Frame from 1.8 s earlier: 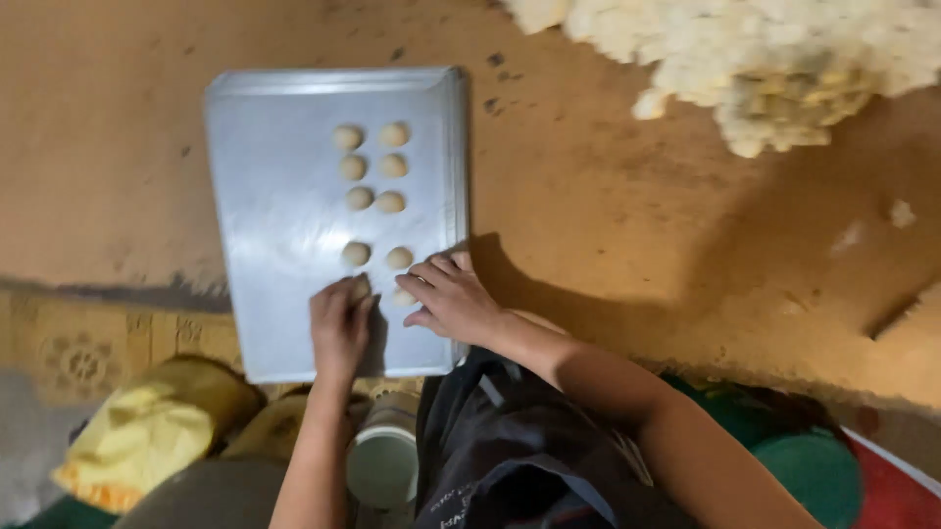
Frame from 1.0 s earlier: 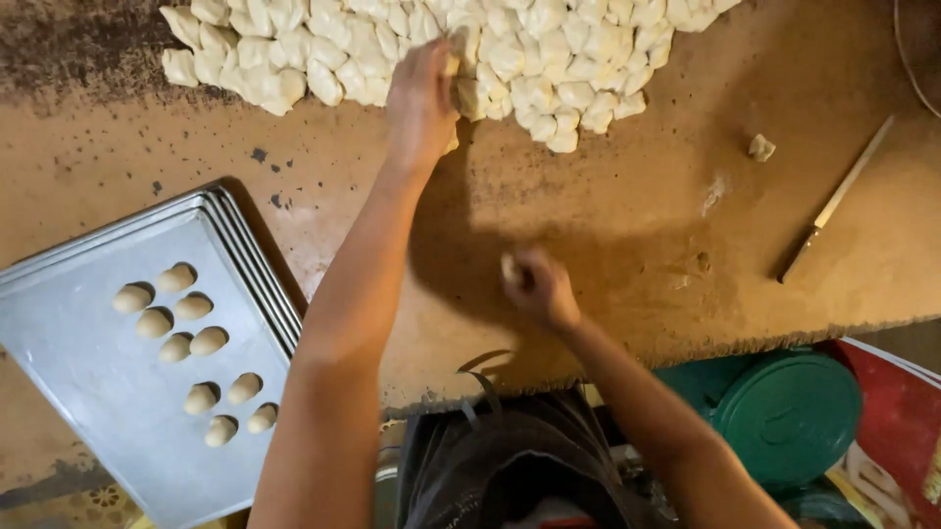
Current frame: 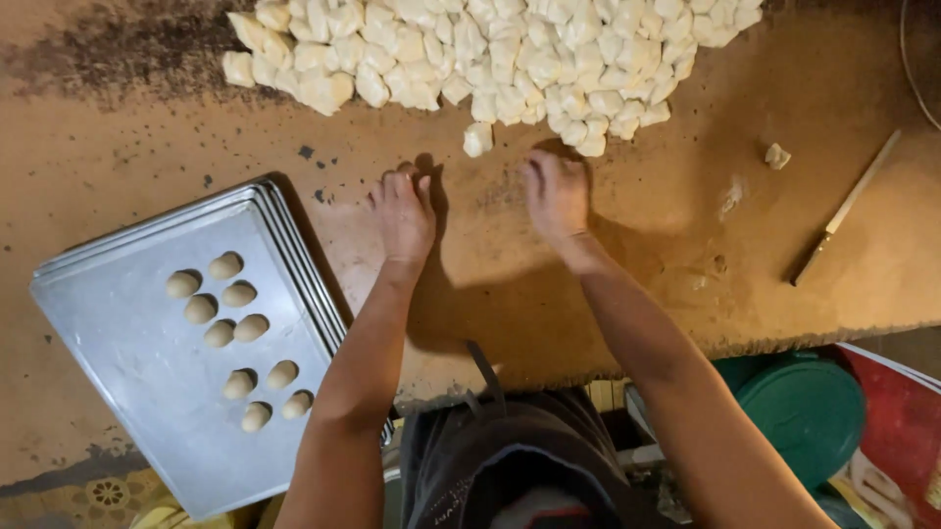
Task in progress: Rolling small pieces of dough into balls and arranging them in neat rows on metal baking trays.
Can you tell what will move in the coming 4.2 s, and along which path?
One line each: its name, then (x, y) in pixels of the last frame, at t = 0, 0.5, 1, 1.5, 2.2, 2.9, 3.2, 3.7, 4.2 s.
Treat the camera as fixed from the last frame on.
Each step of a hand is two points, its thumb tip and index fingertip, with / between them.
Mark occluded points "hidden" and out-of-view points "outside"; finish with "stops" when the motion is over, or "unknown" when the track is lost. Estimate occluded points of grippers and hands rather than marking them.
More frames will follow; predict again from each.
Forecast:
small dough ball: (403, 191) (405, 227) (377, 222) (262, 432) (271, 438) stops
small dough ball: (554, 173) (523, 195) (525, 197) (301, 435) (313, 426) stops
small dough ball: (478, 140) (478, 140) (478, 140) (478, 140) (484, 126) (413, 229) (394, 259) (357, 218) (356, 288)
small dough ball: hidden hidden hidden hidden hidden (561, 226) (559, 248) (542, 175) (454, 220)
left hand: (431, 192)/(415, 192) (426, 207)/(417, 202) (399, 222)/(398, 219) (268, 440)/(264, 436) (493, 156)/(469, 133) (443, 237)/(429, 220) (430, 261)/(427, 249) (386, 214)/(381, 205) (359, 280)/(359, 276)
right hand: (527, 182)/(528, 175) (507, 175)/(506, 177) (506, 195)/(504, 181) (296, 447)/(298, 443) (513, 1)/outside (528, 233)/(540, 228) (517, 244)/(524, 244) (508, 176)/(512, 171) (442, 219)/(434, 197)

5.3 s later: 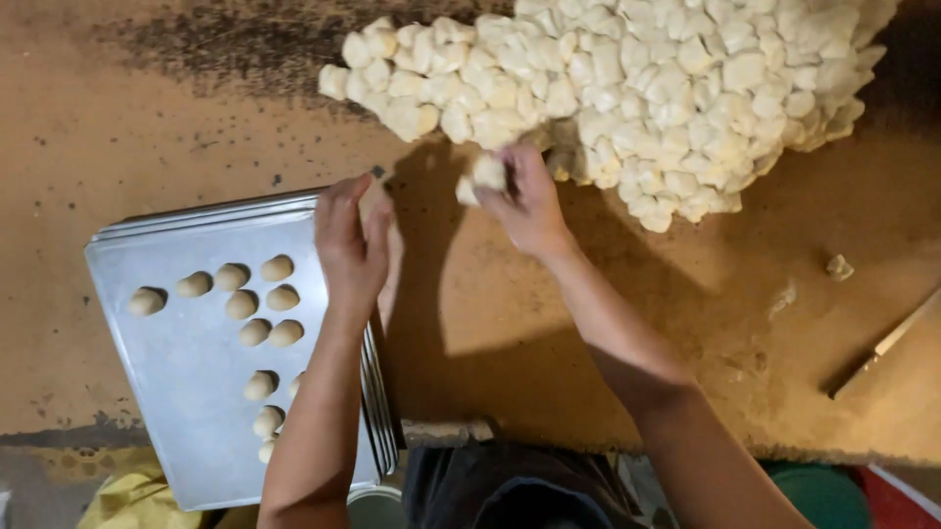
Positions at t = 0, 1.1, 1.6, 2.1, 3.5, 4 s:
small dough ball: hidden (433, 249) (437, 198) (315, 337) (157, 342) (157, 342)
small dough ball: (488, 172) (594, 270) (573, 207) (401, 279) (203, 321) (203, 321)
small dough ball: hidden hidden hidden hidden (482, 338) (479, 300)
small dough ball: hidden hidden hidden hidden (528, 342) (563, 285)
left hand: (393, 209)/(379, 188) (467, 265)/(462, 244) (470, 198)/(460, 190) (319, 348)/(321, 345) (492, 335)/(495, 326) (506, 301)/(500, 291)
right hand: (476, 181)/(495, 152) (566, 272)/(569, 266) (544, 213)/(549, 203) (403, 298)/(396, 281) (533, 342)/(537, 322) (541, 276)/(551, 273)

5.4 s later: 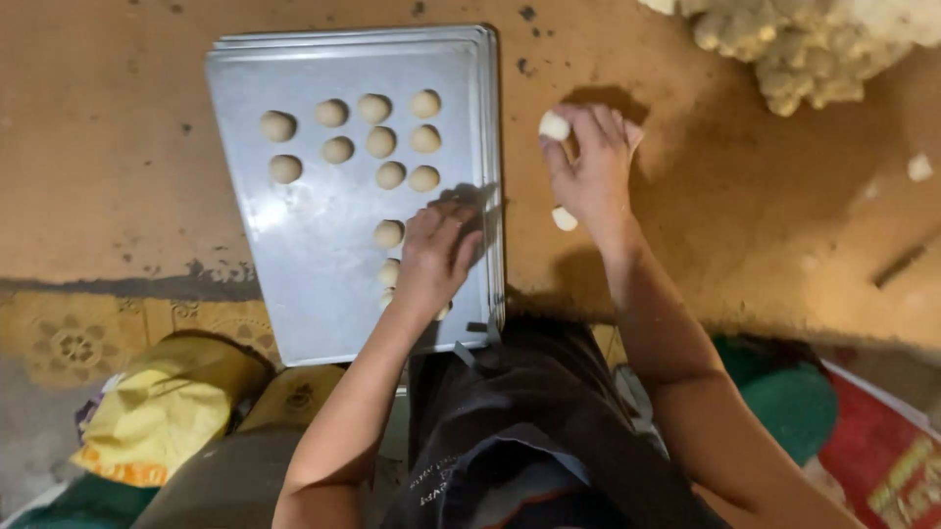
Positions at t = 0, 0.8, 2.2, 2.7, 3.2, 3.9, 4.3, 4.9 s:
small dough ball: (448, 223) (305, 202) (298, 191) stops
small dough ball: (554, 126) (369, 191) (342, 187) stops
small dough ball: hidden hidden hidden hidden outside (597, 191) (597, 140) (560, 138)
small dough ball: hidden hidden hidden hidden (836, 68) (677, 175) (669, 150) (685, 147)
left hand: (480, 232)/(478, 213) (307, 208)/(311, 201) (302, 209)/(291, 194) (510, 137)/(503, 118) outside (628, 198)/(618, 191) (629, 135)/(622, 132) (574, 157)/(589, 135)
right hand: (552, 139)/(557, 114) (364, 197)/(365, 186) (348, 211)/(349, 196) (785, 49)/(786, 63) (830, 83)/(864, 64) (663, 170)/(667, 167) (662, 132)/(657, 128) (674, 152)/(681, 131)

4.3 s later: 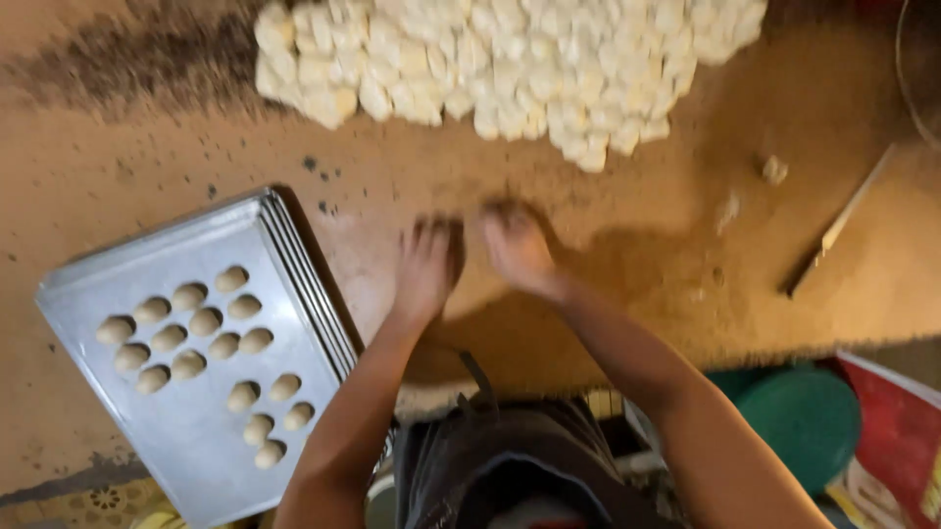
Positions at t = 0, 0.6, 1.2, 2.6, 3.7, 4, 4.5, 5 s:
small dough ball: (429, 242) (384, 258) (176, 419) stops
small dough ball: (507, 228) (513, 226) (201, 413) (211, 401) stops
small dough ball: hidden hidden hidden (529, 159) (443, 253) (398, 188) (399, 179) (249, 423)
small dough ball: hidden hidden hidden (588, 261) (517, 229) (528, 175) (509, 155) (326, 345)
left hand: (454, 232)/(449, 230) (401, 272)/(403, 251) (177, 417)/(168, 421) (523, 168)/(523, 157) (465, 248)/(450, 231) (432, 180)/(420, 168) (432, 153)/(422, 152) (285, 418)/(280, 410)
right hand: (490, 216)/(487, 213) (505, 233)/(499, 216) (207, 419)/(191, 403) (584, 295)/(590, 290) (501, 220)/(506, 214) (498, 175)/(499, 167) (473, 145)/(487, 139) (337, 350)/(317, 336)

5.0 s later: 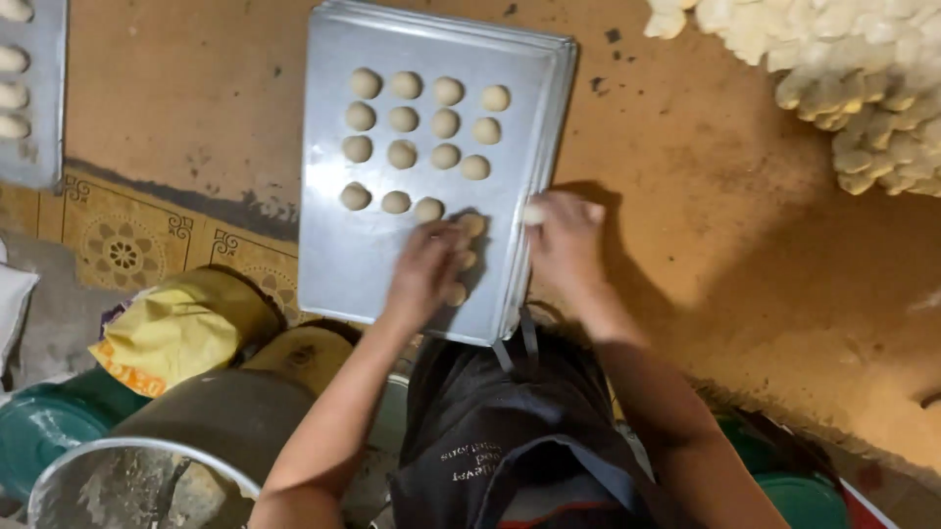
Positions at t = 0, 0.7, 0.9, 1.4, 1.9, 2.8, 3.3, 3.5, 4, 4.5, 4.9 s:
metal baking tray: (426, 176) (426, 176) (426, 176) (426, 176) (426, 176) (426, 176) (426, 176) (426, 176) (427, 180) (368, 178) (195, 104)
small dough ball: (438, 242) (340, 231) stops
small dough ball: (532, 215) (381, 238) stops
small dough ball: hidden hidden hidden (878, 117) (610, 185) (604, 101) (532, 245) (385, 272) (342, 249) stops
small dough ball: hidden hidden hidden (770, 248) (756, 266) (779, 177) (650, 216) (453, 262) (379, 257) stops
left hand: (467, 257)/(471, 247) (433, 216)/(420, 195) (647, 180)/(658, 167) (893, 127)/outside (650, 206)/(666, 178) (652, 104)/(645, 93) (537, 255)/(538, 240) (397, 282)/(395, 275) (305, 284)/(302, 287) (253, 296)/(260, 294) (240, 235)/(218, 236)
right hand: (537, 225)/(538, 201) (695, 204)/(694, 201) (926, 98)/(924, 110) (835, 254)/(845, 251) (759, 250)/(767, 258) (789, 162)/(799, 156) (648, 227)/(659, 204) (453, 273)/(444, 259) (510, 275)/(521, 263) (447, 293)/(448, 273) (408, 350)/(398, 325)

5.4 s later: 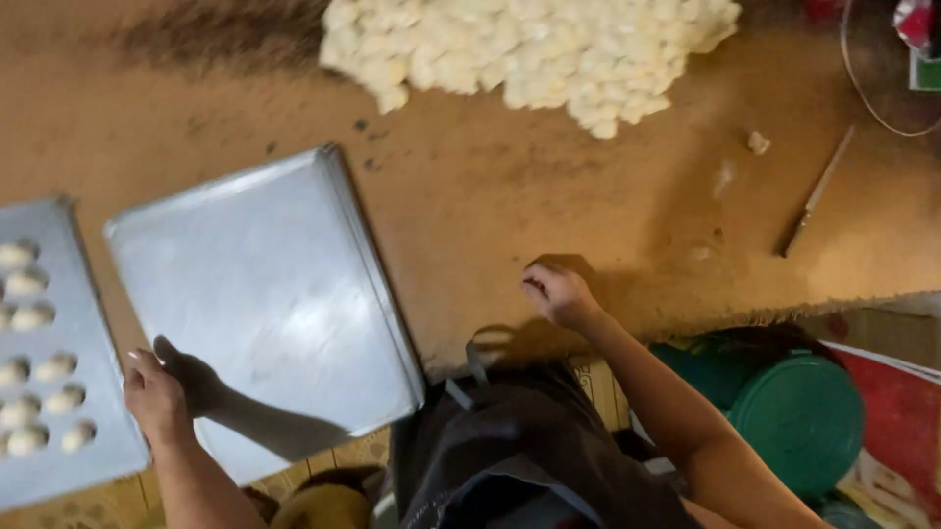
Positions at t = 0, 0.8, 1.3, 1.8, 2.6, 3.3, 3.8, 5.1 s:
small dough ball: hidden (627, 25) (448, 274) (437, 224) (449, 193) (250, 239) stops
small dough ball: hidden (639, 99) (602, 280) (575, 207) (534, 183) (292, 222) stops
small dough ball: (391, 98) (391, 98) (391, 98) (391, 98) (391, 98) (391, 98) (380, 86) (437, 214)
small dough ball: hidden hidden hidden hidden hidden hidden (458, 232) (551, 184)
left hand: (133, 356)/(148, 369) (626, 33)/(652, 14) (485, 270)/(472, 262) (466, 222)/(469, 204) (473, 192)/(470, 188) (265, 242)/(229, 224) (396, 86)/(399, 67) (463, 210)/(458, 203)
right hand: (526, 286)/(525, 278) (632, 112)/(643, 117) (574, 279)/(586, 273) (551, 208)/(551, 208) (519, 181)/(521, 166) (316, 202)/(311, 175) (439, 244)/(442, 229) (521, 185)/(522, 185)

